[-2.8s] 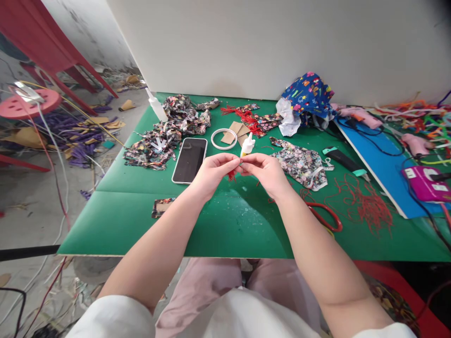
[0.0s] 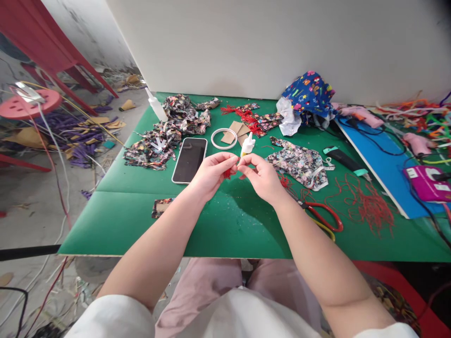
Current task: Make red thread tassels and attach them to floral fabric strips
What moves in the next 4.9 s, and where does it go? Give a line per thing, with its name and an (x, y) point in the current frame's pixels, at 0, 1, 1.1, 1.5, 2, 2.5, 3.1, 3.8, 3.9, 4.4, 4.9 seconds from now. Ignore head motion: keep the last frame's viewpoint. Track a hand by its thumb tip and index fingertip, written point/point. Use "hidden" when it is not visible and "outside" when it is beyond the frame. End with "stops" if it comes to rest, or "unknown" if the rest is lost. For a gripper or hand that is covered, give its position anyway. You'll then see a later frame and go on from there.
right hand: (239, 166)/(237, 169) (238, 167)/(238, 167) (234, 172)/(235, 168) (242, 163)/(244, 165) (242, 162)/(244, 162) (242, 165)/(241, 160) (241, 164)/(240, 160) (241, 163)/(240, 160) (242, 162)/(240, 159) (241, 165)/(240, 156) (241, 166)/(239, 160)

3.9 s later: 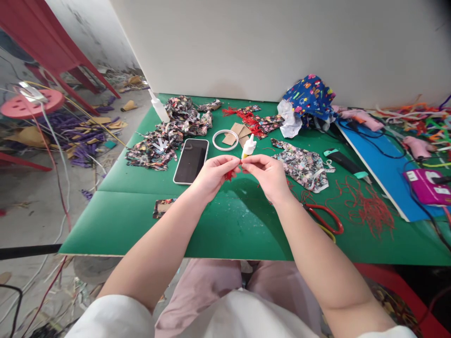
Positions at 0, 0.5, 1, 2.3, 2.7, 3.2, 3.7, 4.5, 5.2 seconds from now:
red thread tassel: (232, 173) (235, 172) (238, 169) (244, 164) (245, 167) (244, 167) (242, 168) (241, 163) (236, 170)
left hand: (241, 160)/(241, 165) (243, 162)/(242, 166) (243, 168)/(244, 166) (241, 164)/(243, 162) (245, 166)/(245, 165) (246, 170)/(246, 167) (246, 169)/(246, 169) (242, 164)/(243, 166) (241, 170)/(242, 174)

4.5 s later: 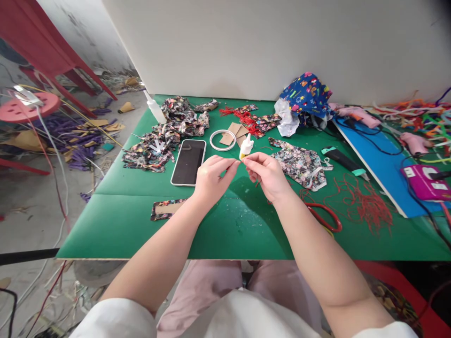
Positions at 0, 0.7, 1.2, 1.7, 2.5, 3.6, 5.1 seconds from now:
red thread tassel: (238, 163) (233, 171) (237, 173) (231, 169) (231, 167) (238, 171) (237, 168)
left hand: (238, 165)/(240, 166) (238, 170)/(240, 174) (244, 174)/(244, 178) (235, 156)/(242, 164) (231, 155)/(240, 159) (236, 165)/(245, 167) (234, 164)/(236, 164)
right hand: (245, 160)/(245, 162) (238, 169)/(235, 164) (242, 165)/(241, 168) (236, 168)/(238, 166) (242, 163)/(240, 163) stops

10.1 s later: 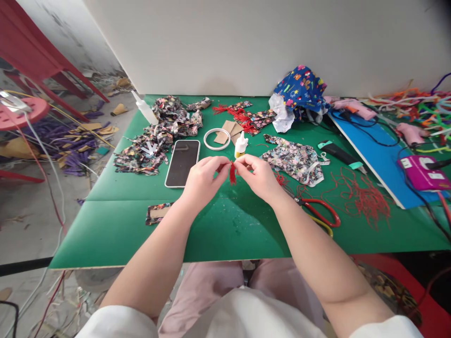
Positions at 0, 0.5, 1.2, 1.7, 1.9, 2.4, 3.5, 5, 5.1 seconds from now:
left hand: (229, 166)/(230, 166) (229, 166)/(230, 167) (228, 166)/(232, 161) (227, 166)/(232, 156) (228, 167)/(233, 157) (229, 167)/(233, 163) (227, 167)/(231, 164) (230, 166)/(232, 167) (231, 167)/(232, 170)

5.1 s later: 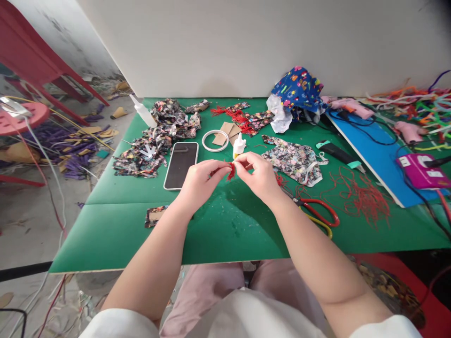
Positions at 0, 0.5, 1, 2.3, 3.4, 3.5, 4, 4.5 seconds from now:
right hand: (236, 164)/(234, 167) (235, 164)/(233, 166) (235, 166)/(232, 168) (235, 165)/(232, 167) (229, 171)/(227, 166) (231, 169)/(228, 167) stops

